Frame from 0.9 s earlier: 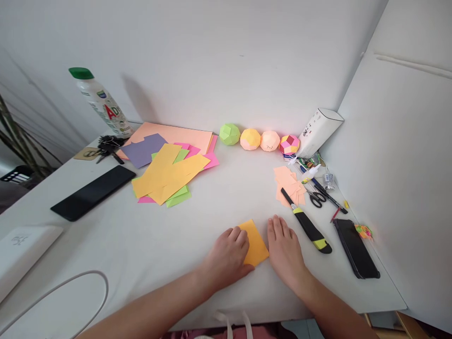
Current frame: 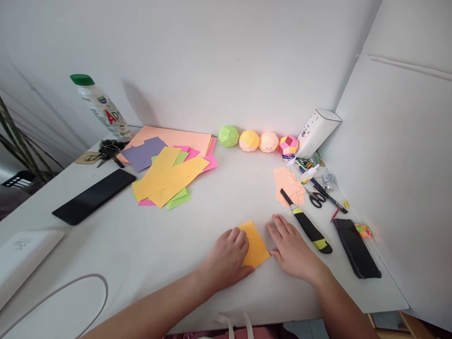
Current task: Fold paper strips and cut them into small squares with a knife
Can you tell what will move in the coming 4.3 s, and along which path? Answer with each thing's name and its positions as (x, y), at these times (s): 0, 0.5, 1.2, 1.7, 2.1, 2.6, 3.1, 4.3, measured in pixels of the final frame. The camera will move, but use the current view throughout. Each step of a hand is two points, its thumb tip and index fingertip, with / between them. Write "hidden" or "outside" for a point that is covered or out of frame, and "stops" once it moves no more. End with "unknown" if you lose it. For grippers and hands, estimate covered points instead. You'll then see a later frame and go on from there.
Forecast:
folded orange paper: (251, 245) (249, 246) (247, 237) (248, 240) (247, 241) (254, 258) (258, 276) (242, 246)
left hand: (254, 268)/(244, 249) (254, 274)/(245, 250) (251, 256)/(246, 252) (249, 259)/(254, 241) (249, 253)/(246, 249) (248, 265)/(253, 277) (244, 249)/(241, 272) (230, 238)/(231, 241)
right hand: (272, 247)/(265, 225) (261, 259)/(256, 262) (258, 252)/(254, 260) (276, 240)/(271, 248) (263, 248)/(258, 257) (265, 264)/(267, 271) (269, 255)/(277, 264) (253, 254)/(248, 260)

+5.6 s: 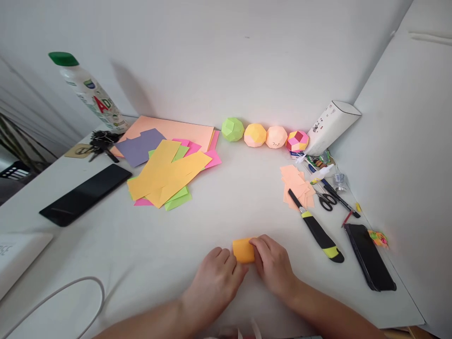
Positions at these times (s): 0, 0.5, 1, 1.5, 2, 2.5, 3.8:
left hand: (242, 265)/(235, 279) (237, 271)/(241, 270) (245, 275)/(244, 258) (246, 276)/(244, 256) (244, 274)/(242, 260) (242, 268)/(244, 253) (238, 260)/(242, 256)
right hand: (259, 247)/(249, 245) (259, 247)/(246, 240) (257, 245)/(248, 239) (258, 245)/(250, 239) (262, 248)/(254, 242) (262, 250)/(252, 241) (251, 253)/(249, 237)

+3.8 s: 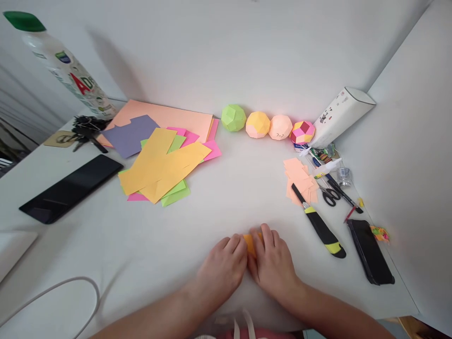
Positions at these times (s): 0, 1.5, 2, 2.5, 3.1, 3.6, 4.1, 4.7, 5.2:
folded orange paper: (249, 246) (253, 264) (243, 263) (249, 269) (260, 255) (256, 247) (253, 242) (238, 236) (241, 240)
left hand: (240, 257)/(244, 253) (247, 257)/(247, 267) (239, 252)/(230, 263) (245, 261)/(243, 267) (254, 266)/(250, 268) (255, 263)/(254, 263) (257, 260)/(255, 254) (233, 230)/(221, 238) (230, 251)/(250, 246)
right hand: (253, 250)/(251, 233) (257, 256)/(254, 263) (274, 240)/(274, 246) (259, 263)/(260, 272) (269, 253)/(271, 253) (254, 262)/(257, 236) (271, 246)/(267, 227) (263, 239)/(257, 238) (311, 222)/(308, 211)

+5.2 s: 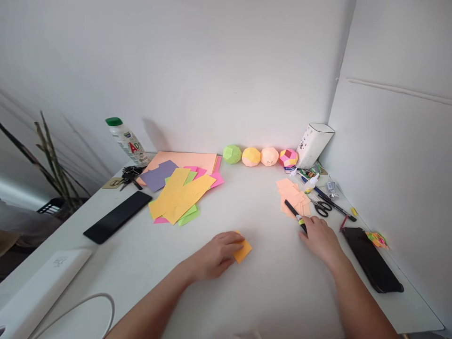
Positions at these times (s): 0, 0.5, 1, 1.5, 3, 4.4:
black and lime utility knife: (309, 233) (288, 251) (284, 257) (284, 257) (283, 259) (283, 263)
left hand: (232, 259)/(248, 253) (235, 254)/(247, 247) (234, 255)/(248, 248) (234, 255)/(247, 249) (239, 259)/(249, 247) (253, 294)/(250, 246)
right hand: (305, 231)/(301, 221) (301, 255)/(278, 247) (295, 263)/(270, 255) (294, 261)/(270, 255) (294, 266)/(269, 257) (295, 269)/(273, 258)

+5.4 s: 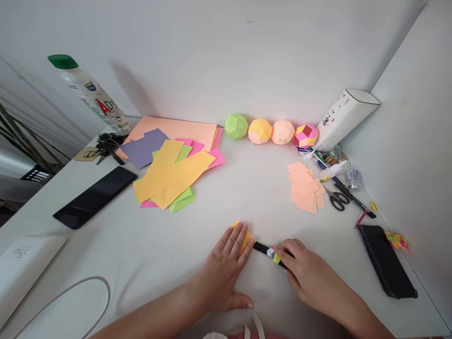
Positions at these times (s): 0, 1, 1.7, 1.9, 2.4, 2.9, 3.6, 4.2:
black and lime utility knife: (284, 262) (286, 257) (286, 253) (280, 247) (276, 242) (295, 243) (295, 251) (299, 256)
left hand: (257, 312)/(257, 240) (255, 310)/(253, 239) (255, 308)/(253, 240) (255, 308)/(252, 241) (256, 309)/(252, 241) (246, 259)/(243, 249) (244, 248)/(242, 240) (242, 242)/(242, 242)
right hand: (295, 267)/(271, 249) (296, 264)/(271, 246) (287, 256)/(266, 239) (283, 252)/(263, 235) (276, 246)/(259, 228) (305, 249)/(280, 236) (303, 258)/(278, 247) (308, 262)/(280, 249)

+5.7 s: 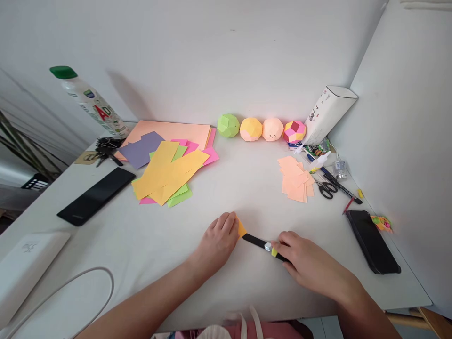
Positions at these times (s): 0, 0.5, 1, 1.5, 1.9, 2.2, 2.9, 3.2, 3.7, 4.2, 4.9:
black and lime utility knife: (282, 256) (279, 254) (280, 249) (277, 245) (276, 243) (273, 240) (269, 236) (269, 232) (279, 222) (278, 223) (284, 234)
left hand: (232, 231)/(241, 223) (228, 233)/(233, 236) (228, 233)/(232, 235) (227, 234)/(231, 237) (227, 233)/(231, 237) (227, 233)/(230, 238) (225, 237)/(230, 239) (224, 235)/(229, 241) (219, 237)/(228, 241) (228, 231)/(228, 240) (233, 238)/(235, 228)
right hand: (290, 258)/(271, 251) (290, 258)/(267, 244) (287, 253)/(265, 238) (282, 248)/(263, 235) (281, 246)/(261, 231) (276, 244)/(259, 227) (271, 239)/(255, 224) (267, 232)/(255, 218) (277, 223)/(267, 209) (278, 225)/(266, 212) (292, 239)/(270, 232)

